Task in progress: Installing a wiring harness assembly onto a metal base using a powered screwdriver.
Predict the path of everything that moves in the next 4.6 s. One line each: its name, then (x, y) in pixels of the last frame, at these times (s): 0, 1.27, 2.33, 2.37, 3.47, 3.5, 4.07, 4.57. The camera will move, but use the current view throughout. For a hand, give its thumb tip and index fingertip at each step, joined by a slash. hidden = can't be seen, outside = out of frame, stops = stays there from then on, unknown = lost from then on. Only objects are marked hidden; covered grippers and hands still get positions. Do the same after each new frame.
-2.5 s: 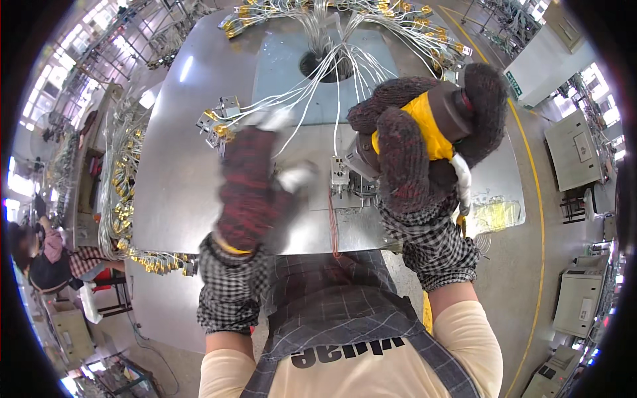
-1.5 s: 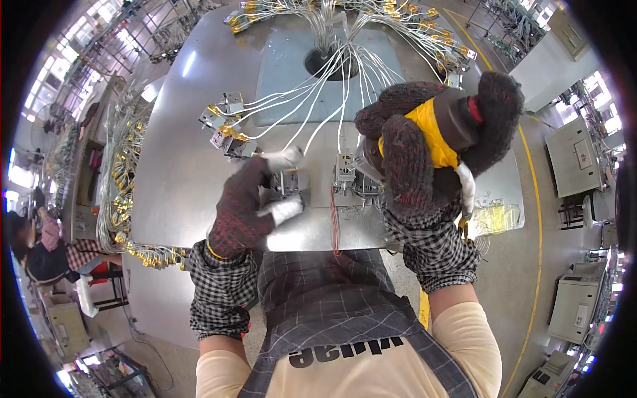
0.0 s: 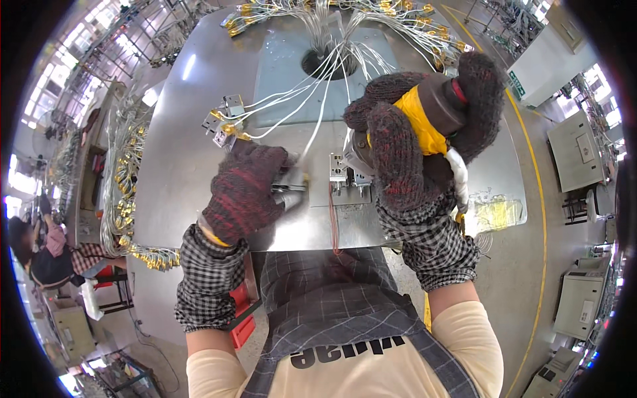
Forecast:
yellow-taped powered screwdriver: (413, 121) (424, 127) (431, 119) (428, 121) (441, 103) (440, 101) hidden hidden
metal component with white lead: (289, 182) (361, 178) (361, 178) (361, 178) hidden hidden hidden hidden
metal component with white lead: (226, 136) (226, 136) (337, 164) (337, 165) (338, 186) (340, 181) (355, 135) (346, 128)
left hand: (288, 192)/(291, 152) (325, 180)/(311, 125) (352, 190)/(335, 142) (352, 192)/(335, 144) (344, 173)/(346, 154) (350, 178)/(350, 155) (357, 128)/(349, 119) (343, 116)/(346, 108)
right hand: (355, 112)/(410, 46) (463, 128)/(439, 99) (455, 107)/(512, 62) (455, 108)/(513, 63) (420, 108)/(428, 69) (428, 107)/(429, 67) (402, 81)/(391, 62) (400, 79)/(377, 70)

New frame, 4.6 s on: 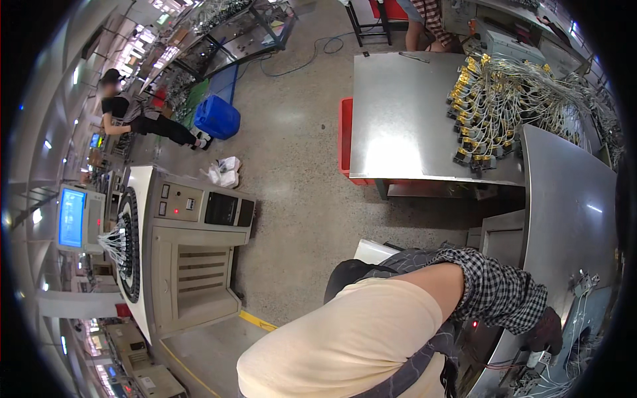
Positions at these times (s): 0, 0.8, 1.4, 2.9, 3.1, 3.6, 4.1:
metal component with white lead: (538, 359) (542, 373) (532, 375) (516, 392) stops
metal component with white lead: (584, 282) (584, 282) (584, 282) (584, 282) (582, 274) (540, 334) (537, 332)
left hand: (544, 353)/(546, 353) (523, 380)/(546, 373) (514, 377)/(539, 368) (546, 347)/(567, 332) (591, 279)/(600, 262) (531, 341)/(555, 347) (526, 349)/(549, 342)

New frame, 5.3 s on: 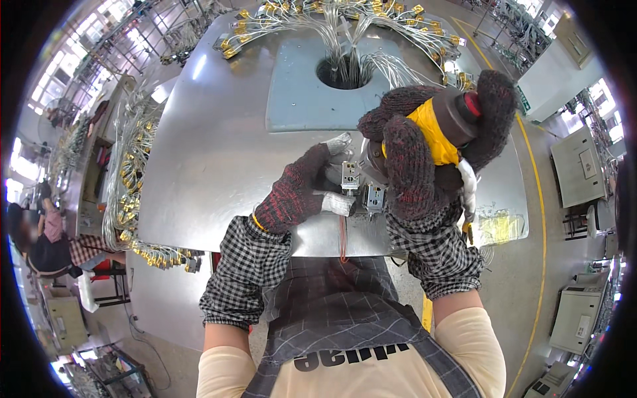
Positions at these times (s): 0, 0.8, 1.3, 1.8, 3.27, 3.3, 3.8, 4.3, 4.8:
yellow-taped powered screwdriver: (430, 133) (547, 175) (564, 276) (562, 215) (520, 178) (520, 178) (514, 180) (500, 173) (524, 171)
bundle of wired metal components: (400, 74) (437, 135) (481, 152) (305, 191) hidden hidden hidden hidden hidden
bundle of wired metal components: (269, 27) (269, 27) (269, 27) hidden (279, 22) (282, 22) (248, 101) (268, 109) (268, 109)
left hand: (353, 207)/(343, 142) (373, 51)/(390, 55) (483, 140)/(495, 110) (139, 132)/(147, 76) (337, 64)/(341, 35) (330, 64)/(338, 40) (375, 69)/(363, 64) (396, 180)/(398, 134) (396, 259)/(401, 190)
right hand: (401, 134)/(491, 78) (579, 179)/(580, 143) (591, 270)/(589, 259) (584, 200)/(580, 192) (542, 153)/(521, 129) (542, 154)/(520, 129) (526, 152)/(503, 146) (517, 141)/(504, 114) (550, 149)/(545, 108)

